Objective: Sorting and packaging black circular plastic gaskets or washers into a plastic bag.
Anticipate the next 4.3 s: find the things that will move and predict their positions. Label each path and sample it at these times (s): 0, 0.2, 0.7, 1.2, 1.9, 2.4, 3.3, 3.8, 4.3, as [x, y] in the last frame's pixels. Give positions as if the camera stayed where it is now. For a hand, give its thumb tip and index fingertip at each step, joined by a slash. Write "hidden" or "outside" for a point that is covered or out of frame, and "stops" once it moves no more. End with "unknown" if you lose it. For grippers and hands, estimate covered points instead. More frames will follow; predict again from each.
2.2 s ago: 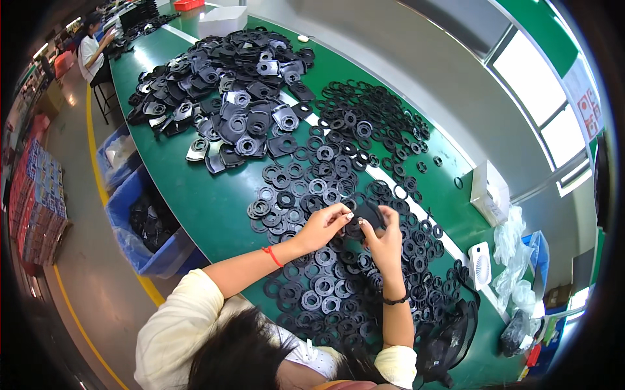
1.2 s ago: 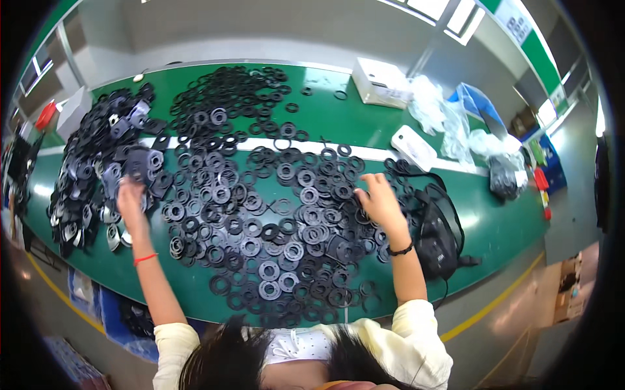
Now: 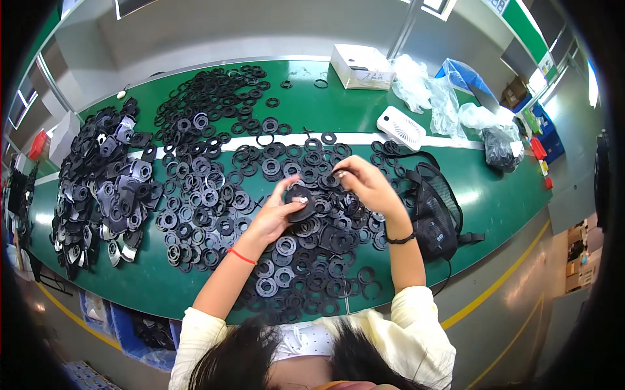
black plastic plate with round hole: [299, 203] [294, 199] [303, 205] [302, 207] [306, 211] [305, 211] [300, 203] [306, 198] [314, 182]
black ring washer: hidden hidden [351, 179] [305, 198] [306, 201] [304, 200] [309, 210] [309, 211] [308, 195]
left hand: [304, 203]/[299, 177] [292, 196]/[288, 176] [297, 195]/[300, 192] [298, 195]/[303, 189] [293, 190]/[305, 192] [297, 192]/[305, 197] [301, 192]/[301, 179] [303, 197]/[303, 184] [294, 188]/[297, 187]
right hand: [341, 177]/[336, 173] [364, 179]/[361, 168] [355, 182]/[360, 174] [317, 204]/[310, 192] [319, 205]/[311, 190] [311, 215]/[308, 188] [312, 199]/[315, 198] [310, 197]/[316, 203] [317, 185]/[322, 167]

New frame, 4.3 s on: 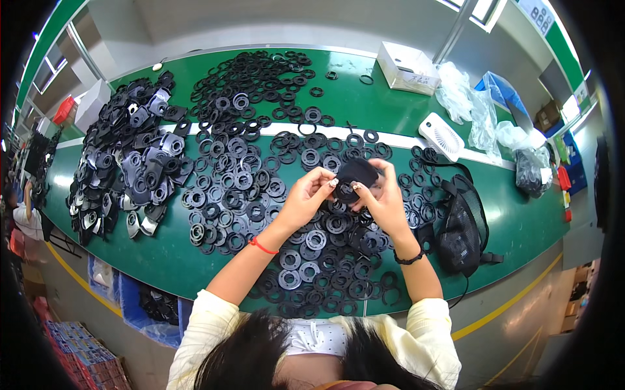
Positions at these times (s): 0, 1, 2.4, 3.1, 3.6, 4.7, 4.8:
black plastic plate with round hole: [354, 179] [341, 200] hidden hidden hidden hidden hidden
black plastic plate with round hole: hidden hidden hidden [352, 204] [353, 210] [339, 196] [339, 201]
black ring washer: hidden hidden hidden [380, 206] [362, 200] [341, 186] [342, 189]
left hand: [334, 182]/[337, 181] [328, 188]/[325, 185] [359, 250]/[370, 230] [337, 197]/[338, 195] [346, 202]/[351, 193] [329, 184]/[336, 183] [330, 186]/[337, 187]
right hand: [357, 183]/[364, 165] [366, 179]/[360, 179] [402, 193]/[401, 189] [382, 209]/[394, 207] [365, 198]/[370, 196] [348, 201]/[354, 178] [348, 202]/[356, 183]

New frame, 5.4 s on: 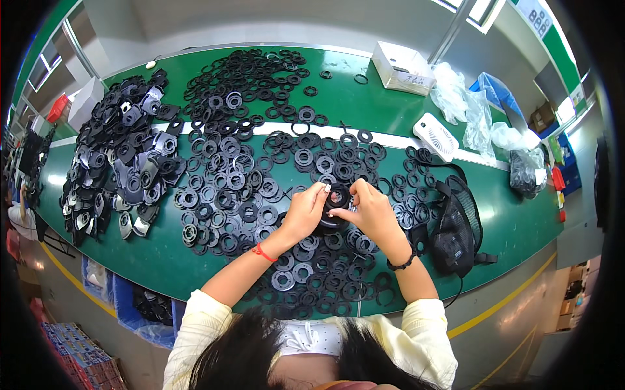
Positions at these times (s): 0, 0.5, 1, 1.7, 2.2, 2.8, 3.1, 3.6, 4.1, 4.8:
black plastic plate with round hole: [334, 208] [339, 214] [337, 188] [349, 184] [341, 205] [275, 161] [129, 155] hidden hidden hidden
black plastic plate with round hole: hidden hidden hidden hidden hidden hidden hidden hidden [338, 187] [330, 205]
black ring washer: [337, 197] [342, 208] [342, 204] [345, 197] [337, 206] [266, 163] [128, 158] hidden hidden hidden
left hand: [327, 189]/[329, 192] [334, 196]/[334, 199] [334, 195]/[336, 176] [331, 189]/[334, 179] [328, 193]/[330, 191] [255, 155]/[253, 158] [122, 165]/[127, 164] [172, 140]/[171, 133] [325, 183]/[331, 182] [327, 190]/[330, 188]
right hand: [333, 213]/[354, 194] [346, 196]/[349, 196] [346, 189]/[349, 189] [352, 182]/[350, 182] [343, 194]/[352, 191] [368, 196]/[375, 184] [402, 238]/[418, 216] [395, 231]/[405, 218] [363, 188]/[365, 197] [369, 203]/[363, 188]

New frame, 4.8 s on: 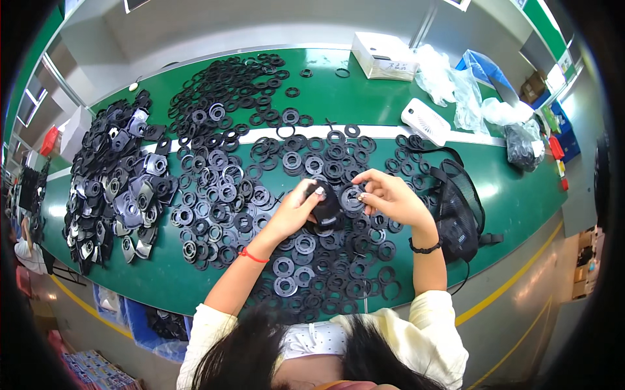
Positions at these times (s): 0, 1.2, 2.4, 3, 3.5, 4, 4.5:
black plastic plate with round hole: [324, 205] [334, 212] [331, 193] [339, 178] [336, 210] [137, 177] [130, 209]
black ring washer: [353, 199] [337, 206] [334, 207] [333, 191] [330, 210] [138, 182] [131, 207]
left hand: [319, 191]/[322, 188] [329, 199]/[331, 198] [326, 194]/[321, 178] [318, 186]/[321, 178] [322, 198]/[322, 195] [128, 189]/[131, 184] [118, 218]/[121, 217]
right hand: [363, 199]/[355, 184] [341, 191]/[344, 190] [337, 192]/[348, 199] [338, 187]/[340, 176] [340, 194]/[344, 186] [395, 307]/[399, 301] [386, 253]/[394, 242]

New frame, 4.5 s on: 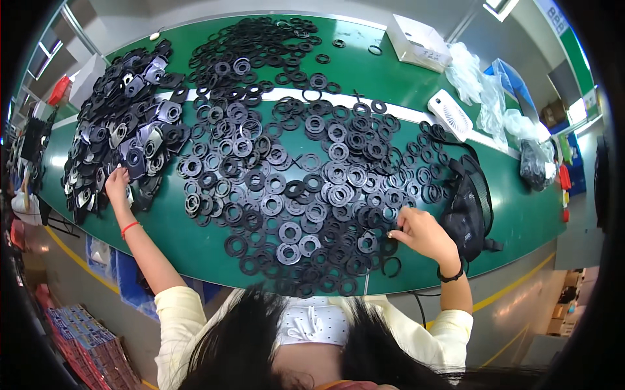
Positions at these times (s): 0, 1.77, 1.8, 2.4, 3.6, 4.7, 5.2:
small black ring piece: hidden hidden hidden hidden hidden [360, 96] [302, 122]
left hand: [120, 166]/[122, 167] [288, 181]/[289, 157] [289, 183]/[291, 159] [222, 190]/[215, 165] [311, 166]/[312, 156] [294, 130]/[294, 127] [295, 123]/[294, 114]
right hand: [393, 235]/[402, 225] [377, 199]/[369, 181] [376, 196]/[369, 177] [371, 151]/[370, 133] [369, 165]/[368, 151] [352, 87]/[361, 85] [314, 125]/[299, 115]

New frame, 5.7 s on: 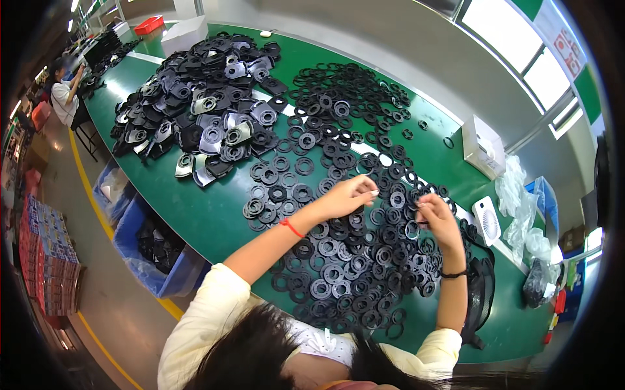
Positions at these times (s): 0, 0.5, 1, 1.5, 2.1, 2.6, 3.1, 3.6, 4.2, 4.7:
small black ring piece: [420, 207] [508, 276] hidden hidden hidden hidden [511, 285] stops
clear plastic bag with white label: [520, 222] [520, 222] [520, 222] [528, 208] [535, 263] [418, 205] [319, 212] [310, 201] [308, 218] [342, 176]
left hand: [374, 194]/[374, 192] [285, 185]/[278, 163] [304, 195]/[305, 182] [304, 196]/[309, 183] [409, 195]/[404, 174] [304, 144]/[309, 143] [305, 131]/[310, 120] [291, 210]/[299, 200] [351, 141]/[361, 134] [292, 135]/[301, 136]
right hand: [421, 205]/[419, 204] [513, 268]/[512, 273] [500, 252]/[506, 245] [513, 221]/[517, 223] [542, 190]/[534, 174] [502, 183]/[501, 158] [317, 340]/[287, 327] [363, 245]/[367, 215] [349, 211]/[356, 169] [451, 125]/[446, 125]

